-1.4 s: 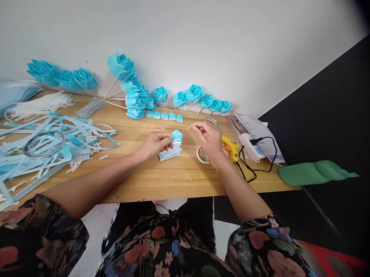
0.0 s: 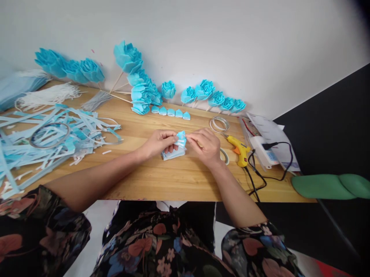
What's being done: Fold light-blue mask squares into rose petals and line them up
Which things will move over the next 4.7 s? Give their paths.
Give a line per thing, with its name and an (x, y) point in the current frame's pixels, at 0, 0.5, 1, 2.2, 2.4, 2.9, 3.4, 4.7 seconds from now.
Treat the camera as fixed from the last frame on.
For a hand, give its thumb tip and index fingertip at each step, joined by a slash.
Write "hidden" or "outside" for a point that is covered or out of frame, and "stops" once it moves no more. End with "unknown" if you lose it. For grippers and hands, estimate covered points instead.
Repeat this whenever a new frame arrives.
right hand: (189, 138)/(184, 138) (188, 139)/(183, 139) (188, 139)/(182, 134) (185, 138)/(184, 126) (183, 140)/(183, 127) (184, 139)/(181, 129) stops

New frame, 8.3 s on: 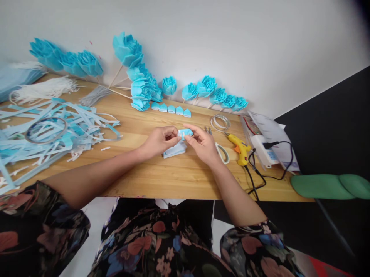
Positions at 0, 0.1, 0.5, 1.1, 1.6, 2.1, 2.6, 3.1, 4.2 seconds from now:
light-blue folded mask petal: (185, 133) (185, 133) (185, 134) (186, 137) (185, 139) (183, 140) (184, 134) (192, 123) (195, 114)
left hand: (181, 138)/(175, 143) (181, 138)/(175, 143) (181, 140)/(175, 144) (182, 141)/(178, 145) (183, 143)/(177, 147) (183, 144)/(178, 148) (180, 134)/(175, 139) (179, 131)/(176, 138) (176, 133)/(175, 140)
right hand: (185, 137)/(182, 126) (184, 137)/(182, 126) (183, 138)/(183, 125) (184, 138)/(183, 125) (184, 138)/(182, 126) (182, 139)/(180, 128) (190, 132)/(187, 123) (192, 126)/(192, 122) (203, 112)/(200, 108)

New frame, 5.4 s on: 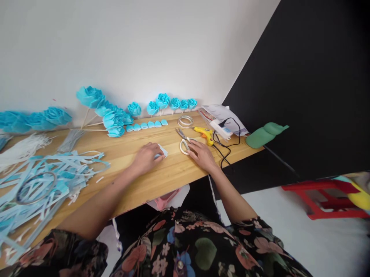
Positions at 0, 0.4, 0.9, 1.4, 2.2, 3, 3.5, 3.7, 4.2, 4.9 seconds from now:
white-handled scissors: (185, 142) (185, 142) (185, 142) (185, 142) (185, 142) (185, 142) (185, 141) (185, 140) (179, 130) (162, 138)
thin white tape roll: (185, 122) (185, 122) (185, 120) (180, 132) (177, 136) (157, 126) (146, 128) (146, 129) (144, 128) (137, 130)
left hand: (164, 156)/(163, 157) (166, 157)/(165, 160) (166, 154)/(165, 159) (161, 135)/(165, 126) (167, 131)/(168, 137) (152, 125)/(153, 133) (141, 129)/(144, 134) (140, 130)/(141, 135) (136, 125)/(141, 137) (127, 124)/(142, 129)
right hand: (188, 151)/(186, 144) (191, 146)/(187, 143) (185, 124)/(183, 126) (192, 130)/(189, 134) (186, 133)/(182, 134) (186, 142)/(181, 139) (184, 146)/(187, 139) (185, 144)/(187, 139) (188, 125)/(173, 131) (171, 133)/(157, 143)

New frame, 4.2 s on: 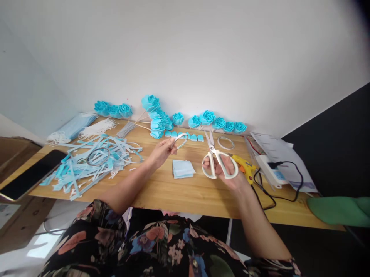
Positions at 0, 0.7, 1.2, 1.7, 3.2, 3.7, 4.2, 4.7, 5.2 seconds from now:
white-handled scissors: (215, 156) (194, 156) (194, 159) (195, 159) (197, 158) (200, 160) (203, 165) (193, 160) (193, 159)
thin white tape roll: (181, 141) (174, 140) (185, 149) (188, 150) (179, 146) (178, 145) (174, 141) (179, 145) (179, 145)
left hand: (175, 137)/(175, 148) (169, 134)/(179, 140) (183, 153)/(189, 153) (186, 158)/(189, 157) (167, 135)/(178, 149) (165, 134)/(174, 148) (162, 133)/(169, 147) (175, 143)/(173, 152) (176, 143)/(174, 151)
right hand: (227, 156)/(208, 154) (205, 157)/(187, 159) (203, 162)/(184, 162) (203, 163)/(186, 163) (209, 161)/(187, 160) (214, 163)/(190, 163) (219, 168)/(193, 166) (201, 163)/(183, 160) (201, 163)/(183, 160)

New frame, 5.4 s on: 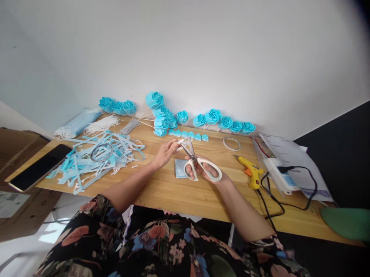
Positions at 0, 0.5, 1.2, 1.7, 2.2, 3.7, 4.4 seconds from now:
thin white tape roll: (182, 144) (182, 143) (186, 145) (185, 146) (190, 142) (182, 141) (187, 147)
left hand: (180, 142)/(177, 149) (181, 140)/(177, 149) (184, 144)/(181, 151) (185, 147)/(184, 152) (186, 148)/(184, 153) (179, 138)/(176, 150) (185, 148)/(184, 158)
right hand: (204, 164)/(186, 159) (206, 161)/(188, 158) (217, 162)/(191, 164) (210, 157)/(187, 161) (215, 152)/(194, 155) (211, 160)/(190, 164) (205, 162)/(186, 165)

